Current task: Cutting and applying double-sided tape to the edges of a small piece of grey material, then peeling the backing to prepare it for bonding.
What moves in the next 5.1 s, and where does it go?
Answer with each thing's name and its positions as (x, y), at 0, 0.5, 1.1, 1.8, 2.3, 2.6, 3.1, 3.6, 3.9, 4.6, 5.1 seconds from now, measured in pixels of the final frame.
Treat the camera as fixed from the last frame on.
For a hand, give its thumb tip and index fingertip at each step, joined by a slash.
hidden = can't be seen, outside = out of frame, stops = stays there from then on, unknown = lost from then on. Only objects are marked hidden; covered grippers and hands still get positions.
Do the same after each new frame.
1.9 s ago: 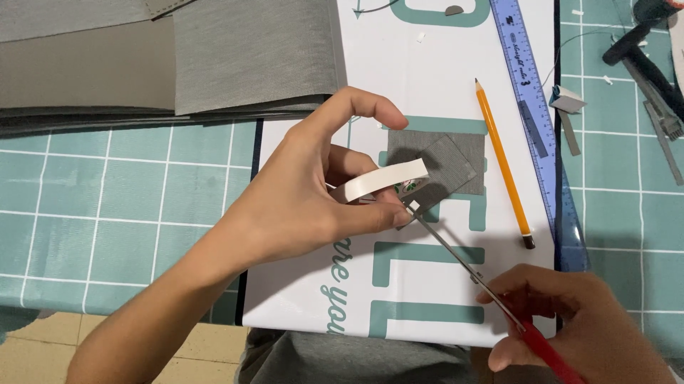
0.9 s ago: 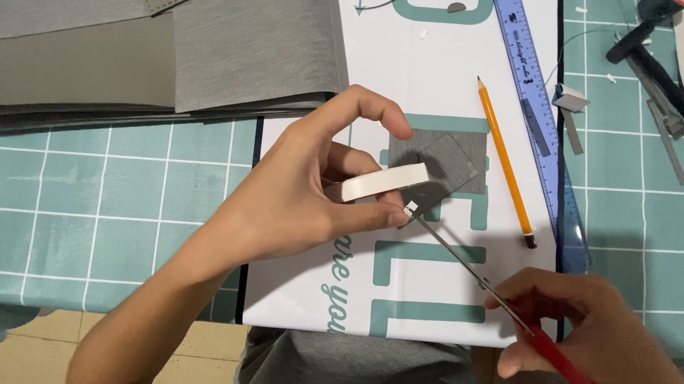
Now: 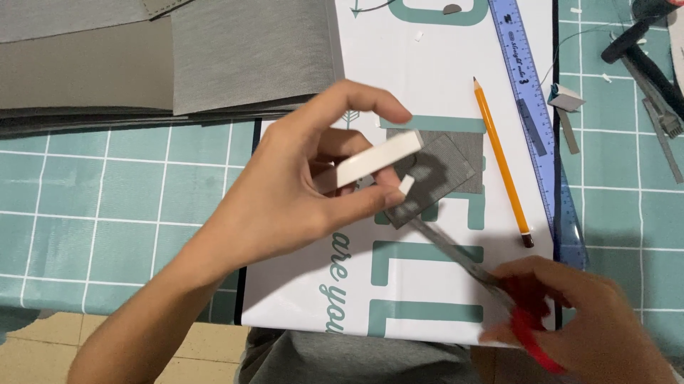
roll of white double-sided tape: (370, 163) (379, 172) (389, 179) (363, 138) (363, 148) (362, 145) (360, 146) (365, 152) (401, 96) (401, 89) (401, 89)
red-handled scissors: (487, 282) (445, 250) (450, 252) (450, 252) (450, 252) (450, 252) (448, 251) (458, 270) (473, 296) (492, 302) (656, 199)
small snippet of white tape: (406, 185) (420, 187) (428, 203) (457, 169) (443, 179) (437, 190) (424, 164) (435, 177) (443, 185) (461, 207) (513, 219)
left hand: (405, 191)/(403, 129) (400, 203)/(416, 127) (412, 207)/(427, 143) (378, 174)/(404, 128) (427, 196)/(431, 178) (425, 190)/(426, 186) (408, 164)/(419, 170) (352, 186)/(419, 117) (385, 127)/(418, 98) (432, 202)/(453, 206) (445, 281)/(502, 226)
right hand: (512, 338)/(496, 274) (493, 294)/(482, 238) (440, 211)/(443, 206) (470, 169)/(464, 180) (467, 189)/(452, 191) (456, 199)/(444, 196) (496, 297)/(491, 251) (514, 325)/(493, 249) (523, 357)/(510, 258) (475, 330)/(454, 312) (520, 244)/(540, 238)

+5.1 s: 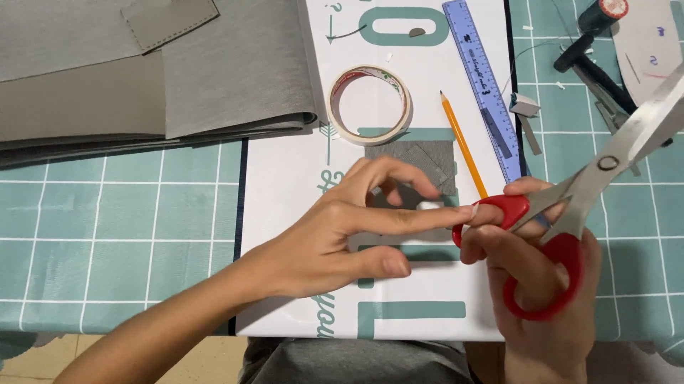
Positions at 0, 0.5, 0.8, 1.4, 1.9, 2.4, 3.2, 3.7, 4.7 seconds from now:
red-handled scissors: (588, 183) (569, 167) (549, 158) (470, 199) (525, 164) (504, 168) (528, 188) (516, 180) (516, 180)
small snippet of white tape: (471, 210) (465, 212) (456, 213) (436, 218) (418, 222) (422, 229) (417, 243) (413, 253) (412, 256)
left hand: (406, 262)/(458, 215) (425, 286)/(456, 216) (414, 219)/(425, 191) (393, 186)/(412, 189) (408, 222)/(413, 225) (410, 235)/(418, 230) (382, 178)/(408, 223) (395, 191)/(416, 249) (398, 194)/(418, 248)
right hand: (485, 234)/(502, 228) (470, 219)/(495, 187) (459, 222)/(480, 207) (435, 248)/(450, 225) (446, 232)/(435, 229) (432, 241)/(457, 202) (552, 241)/(573, 199) (420, 269)/(419, 243) (412, 256)/(424, 258)

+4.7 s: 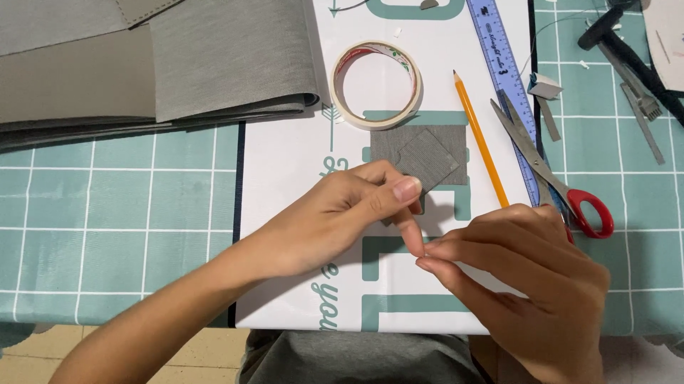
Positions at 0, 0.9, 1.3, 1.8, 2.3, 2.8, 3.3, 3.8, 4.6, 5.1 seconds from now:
small grey notched piece of material: (421, 163) (421, 163) (421, 163) (421, 163) (421, 163) (421, 163) (421, 163) (423, 167) (401, 198) (404, 197)
small snippet of white tape: (424, 253) (425, 257) (447, 260) (448, 251) (445, 253) (442, 247) (441, 241) (474, 169) (448, 201) (446, 194)
left hand: (412, 186)/(431, 244) (406, 187)/(417, 248) (439, 268)/(462, 234) (440, 260)/(441, 245) (439, 254)/(439, 246) (415, 227)/(416, 243) (428, 241)/(424, 244) (443, 231)/(419, 163) (406, 216)/(418, 209) (408, 212)/(418, 211)
right hand: (423, 252)/(436, 255) (428, 259)/(436, 264) (444, 268)/(458, 264) (443, 264)/(456, 258) (441, 265)/(453, 259) (442, 271)/(449, 241) (451, 246)/(451, 241) (490, 176)/(489, 176) (452, 193)/(455, 202) (449, 187)/(471, 214)

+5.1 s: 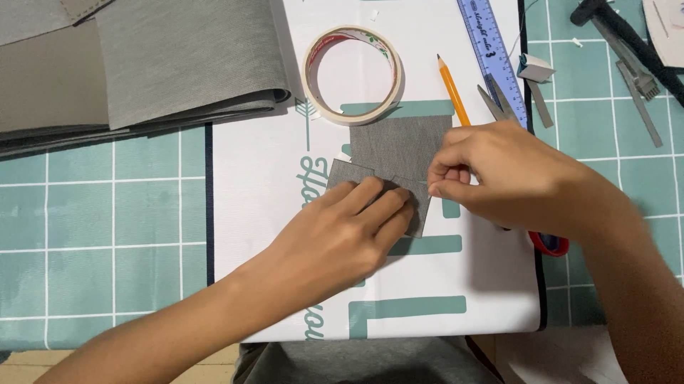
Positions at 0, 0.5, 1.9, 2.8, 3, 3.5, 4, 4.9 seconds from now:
roll of white double-sided tape: (351, 75) (351, 75) (351, 75) (351, 75) (351, 75) (351, 75) (351, 75) (370, 121)
small grey notched piece of material: (378, 198) (379, 199) (379, 201) (381, 200) (380, 200) (381, 201) (386, 204) (379, 217)
left hand: (385, 213)/(395, 211) (390, 233)/(408, 206) (411, 249)/(418, 196) (416, 253)/(407, 213) (421, 250)/(414, 205) (421, 255)/(417, 198) (426, 238)/(416, 195) (359, 155)/(412, 111)
right hand: (429, 183)/(455, 210) (436, 183)/(452, 204) (434, 189)/(453, 194) (435, 187)/(453, 197) (437, 186)/(456, 200) (435, 188)/(451, 202) (526, 210)/(555, 174) (561, 240)/(566, 193)

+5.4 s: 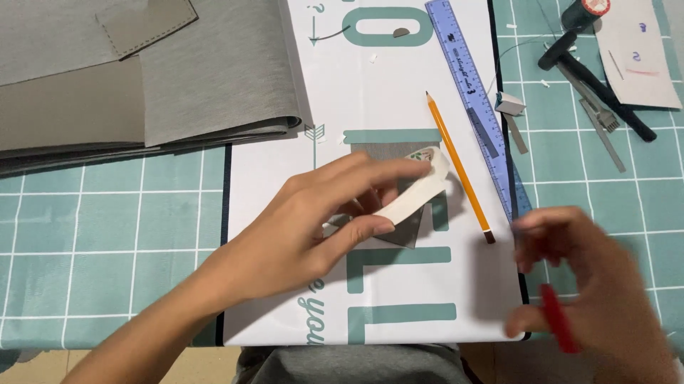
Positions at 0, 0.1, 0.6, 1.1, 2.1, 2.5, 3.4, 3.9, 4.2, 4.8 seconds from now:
roll of white double-sided tape: (398, 194) (397, 194) (397, 197) (396, 197) (354, 107) (347, 107) stops
red-handled scissors: (534, 272) (499, 252) (480, 259) (484, 259) (501, 231) (463, 245) (515, 193) stops
small snippet of white tape: hidden hidden hidden hidden (460, 162) (396, 203) (435, 177) (489, 251) (491, 251) (486, 239)
left hand: (387, 220)/(423, 169) (387, 224)/(423, 176) (391, 226)/(409, 182) (391, 230)/(418, 189) (337, 154)/(370, 140) (388, 210)/(391, 196) (401, 231)/(423, 180) (425, 341)/(475, 242) (432, 351)/(479, 247) (432, 357)/(464, 242)
right hand: (498, 336)/(523, 230) (474, 331)/(499, 241) (467, 338)/(487, 258) (471, 322)/(490, 260) (473, 262)/(526, 231) (450, 272)/(511, 241) (553, 241)/(560, 200) (489, 262)/(491, 236) (486, 254)/(489, 242) (503, 242)/(495, 237)

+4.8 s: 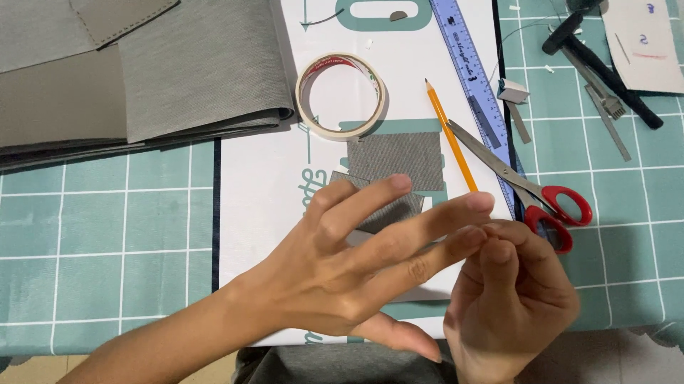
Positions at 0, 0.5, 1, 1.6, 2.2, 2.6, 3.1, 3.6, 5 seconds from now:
small snippet of white tape: (486, 237) (480, 236) (473, 234) (425, 247) (413, 240) (418, 238) (418, 235) (421, 231) (413, 217)
left hand: (430, 364)/(463, 241) (437, 362)/(464, 234) (438, 282)/(442, 211) (420, 254)/(416, 239) (396, 235)/(390, 243) (388, 253)/(396, 232) (384, 261)/(399, 234) (393, 255)/(403, 225) (403, 225)/(397, 218)
right hand: (503, 238)/(495, 232) (509, 233)/(491, 233) (491, 233)/(479, 233) (447, 244)/(435, 244) (415, 243)/(421, 232) (424, 243)/(420, 232) (424, 236)/(422, 230) (425, 234)/(428, 224) (423, 220)/(423, 225)

